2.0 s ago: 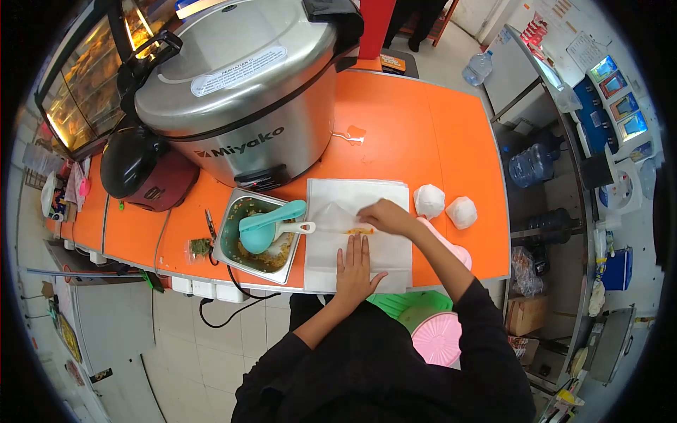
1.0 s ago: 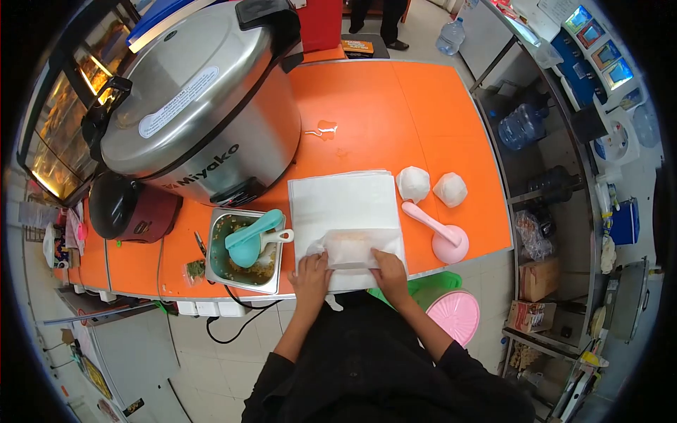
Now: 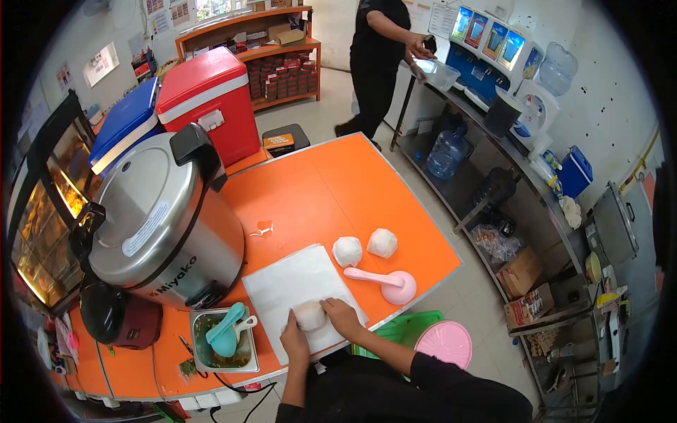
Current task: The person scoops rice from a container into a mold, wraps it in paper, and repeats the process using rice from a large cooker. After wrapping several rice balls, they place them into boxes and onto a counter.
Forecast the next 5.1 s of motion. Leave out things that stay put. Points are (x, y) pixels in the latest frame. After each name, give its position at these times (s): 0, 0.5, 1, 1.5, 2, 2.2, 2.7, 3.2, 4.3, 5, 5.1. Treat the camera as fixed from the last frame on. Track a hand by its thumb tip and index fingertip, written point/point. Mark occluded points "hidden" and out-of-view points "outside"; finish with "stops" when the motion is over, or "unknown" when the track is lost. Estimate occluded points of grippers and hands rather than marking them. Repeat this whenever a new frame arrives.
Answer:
paper-wrapped rice ball: (310, 315) (308, 309) (318, 325) (317, 341) (301, 360) (290, 373) (289, 381) (296, 407) (537, 329) (495, 206) (477, 179)
paper-wrapped rice ball: (382, 243) (382, 243) (382, 243) (380, 246) (361, 298) (296, 368) (299, 376) (309, 408) (541, 332) (506, 200) (479, 180)
pink rice scoop: (392, 284) (392, 284) (392, 284) (392, 284) (392, 284) (392, 284) (391, 281) (329, 316) (325, 310) stops
left hand: (296, 327)/(290, 309) (309, 330)/(290, 310) (316, 326)/(306, 313) (318, 337)/(316, 330) (300, 356)/(299, 346) (280, 370)/(295, 351) (271, 372)/(300, 360) (289, 397)/(310, 393) (541, 324)/(536, 324) (494, 200)/(487, 206) (477, 173)/(469, 178)
right hand: (326, 313)/(322, 307) (304, 316)/(315, 294) (321, 328)/(316, 305) (370, 248)/(381, 236) (349, 307)/(358, 280) (284, 379)/(296, 352) (381, 280)/(380, 272) (310, 341)/(304, 322) (545, 331)/(543, 328) (507, 196)/(499, 200) (480, 175)/(471, 181)

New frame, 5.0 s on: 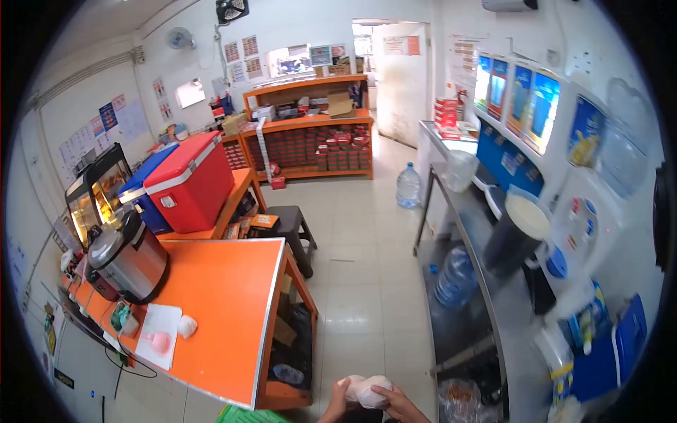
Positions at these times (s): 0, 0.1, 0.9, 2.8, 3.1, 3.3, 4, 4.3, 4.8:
paper-wrapped rice ball: (353, 388) (338, 344) (311, 178) hidden (209, 162) (196, 165) (144, 200) stops
paper-wrapped rice ball: (374, 391) (363, 341) (345, 149) (241, 135) (219, 144) (207, 152) (140, 195) stops
left hand: (347, 380)/(348, 380) (335, 334)/(334, 335) (307, 172)/(310, 177) (236, 158)/(233, 161) (206, 160)/(206, 162) (192, 164)/(192, 166) (142, 196)/(144, 203) (139, 194)/(141, 200) (166, 179)/(164, 180)
right hand: (373, 388)/(369, 384) (366, 337)/(359, 338) (349, 146)/(346, 152) (240, 132)/(239, 137) (218, 142)/(217, 145) (205, 150)/(205, 153) (140, 194)/(137, 195) (137, 196)/(134, 197) (149, 185)/(146, 186)

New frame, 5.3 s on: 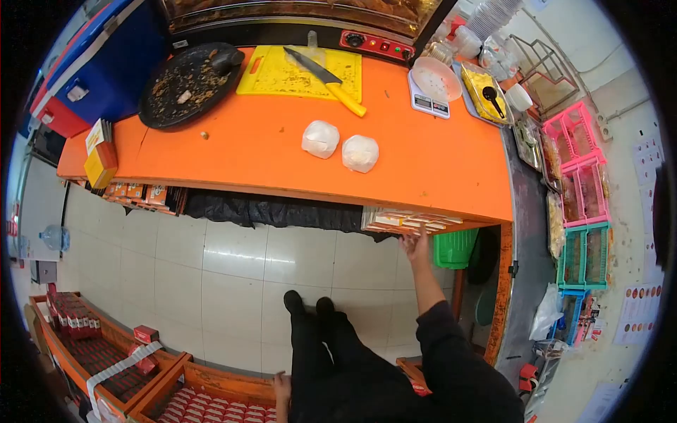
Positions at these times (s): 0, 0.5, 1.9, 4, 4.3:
white and yellow takeaway box: hidden hidden (300, 209) (517, 159) (510, 156)
white and yellow takeaway box: hidden hidden (298, 215) (461, 152) (448, 147)
left hand: (287, 376)/(281, 370) (321, 278)/(320, 269) (309, 224)/(294, 219) (456, 141)/(451, 125) (443, 152)/(435, 130)
right hand: (417, 226)/(411, 226) (415, 221)/(414, 217) (326, 228)/(315, 212) (534, 163)/(528, 157) (519, 156)/(517, 147)

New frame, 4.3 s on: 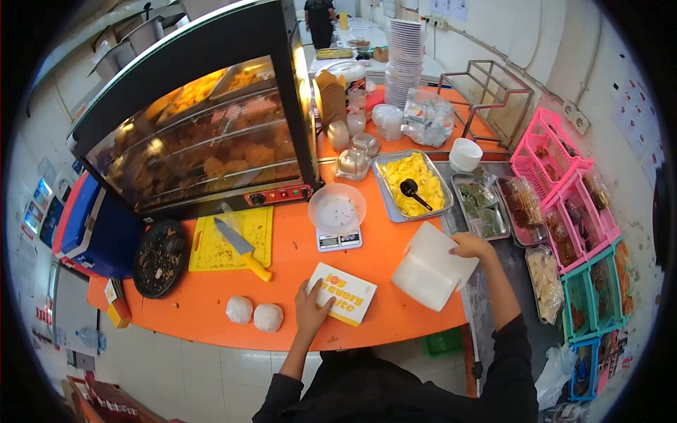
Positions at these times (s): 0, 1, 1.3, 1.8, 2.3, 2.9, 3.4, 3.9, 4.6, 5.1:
white and yellow takeaway box: (342, 294) (342, 279) (319, 273) hidden hidden hidden hidden hidden hidden hidden
left hand: (335, 302)/(325, 282) (300, 351)/(314, 340) (211, 406)/(223, 392) (131, 380)/(133, 374) unknown
right hand: (447, 259)/(449, 244) (361, 260)/(353, 251) (309, 249)/(304, 215) (65, 300)/(63, 298) unknown

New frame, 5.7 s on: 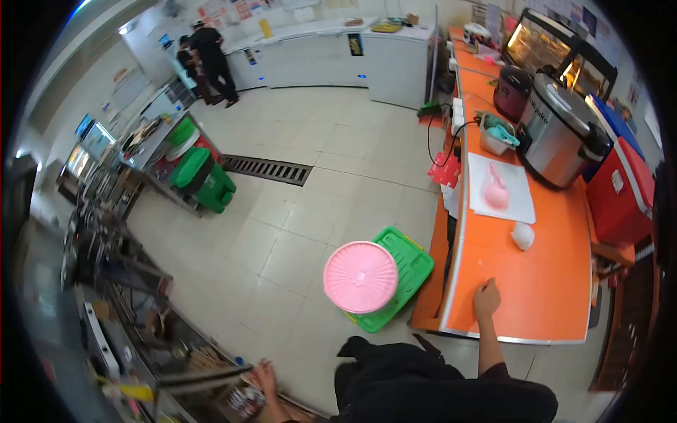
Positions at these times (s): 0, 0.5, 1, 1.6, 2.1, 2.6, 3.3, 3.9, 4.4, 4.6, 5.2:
pink rice scoop: (495, 191) (495, 191) (495, 191) (495, 191) (495, 191) (495, 191) (495, 191) (556, 138) (595, 173) (580, 170) (571, 148)
large rice cooker lid: (571, 111) (571, 111) (571, 111) (570, 110) (590, 88) (639, 146) hidden hidden hidden hidden hidden
left hand: (269, 368)/(264, 361) (229, 231)/(230, 229) (305, 136)/(305, 137) (494, 75)/(499, 74) (539, 72)/(545, 70) (547, 74)/(550, 73) (560, 95)/(567, 94) (567, 108)/(571, 108) (563, 106)/(573, 106) (563, 107)/(572, 105) (563, 106)/(570, 99)
right hand: (480, 289)/(484, 288) (445, 285)/(462, 280) (503, 151)/(506, 152) (553, 73)/(550, 63) (600, 52)/(601, 48) (630, 129)/(634, 132) (527, 193)/(528, 200) (552, 117)/(565, 119) (594, 154)/(599, 162) (583, 149)/(588, 160) (576, 125)/(577, 139)

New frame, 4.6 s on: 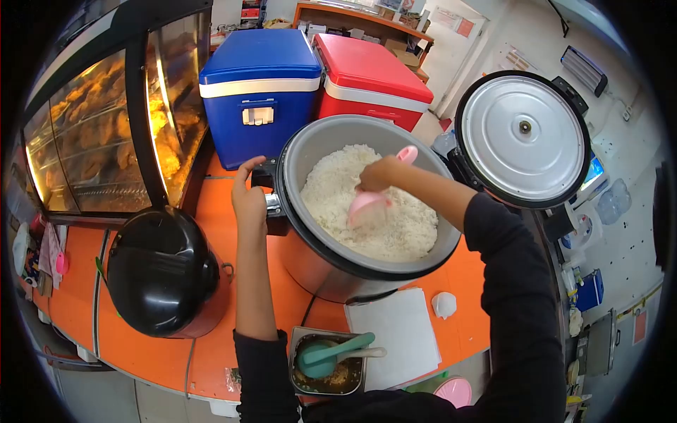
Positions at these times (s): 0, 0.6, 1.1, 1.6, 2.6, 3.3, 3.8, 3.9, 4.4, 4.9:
pink rice scoop: (371, 204) (401, 238) (407, 209) (420, 330) (413, 190) (334, 214) stops
molded rice portion: hidden (403, 254) (416, 215) (428, 334) (401, 339) (401, 339) (399, 352) stops
left hand: (261, 193)/(263, 160) (258, 192)/(237, 154) (279, 213)/(245, 184) (409, 367)/(391, 353) (374, 366)/(350, 353) (393, 373)/(391, 369) (395, 380)/(386, 371) (392, 381)/(378, 369) (371, 362)/(368, 369) (426, 373)/(419, 356)
right hand: (357, 188)/(370, 184) (395, 217)/(410, 224) (430, 203)/(445, 191) (442, 328)/(449, 328) (462, 214)/(460, 192) (414, 377)/(413, 367) (422, 382)/(417, 379) (428, 380)/(424, 375) (434, 342)/(434, 346) (398, 321)/(398, 309)

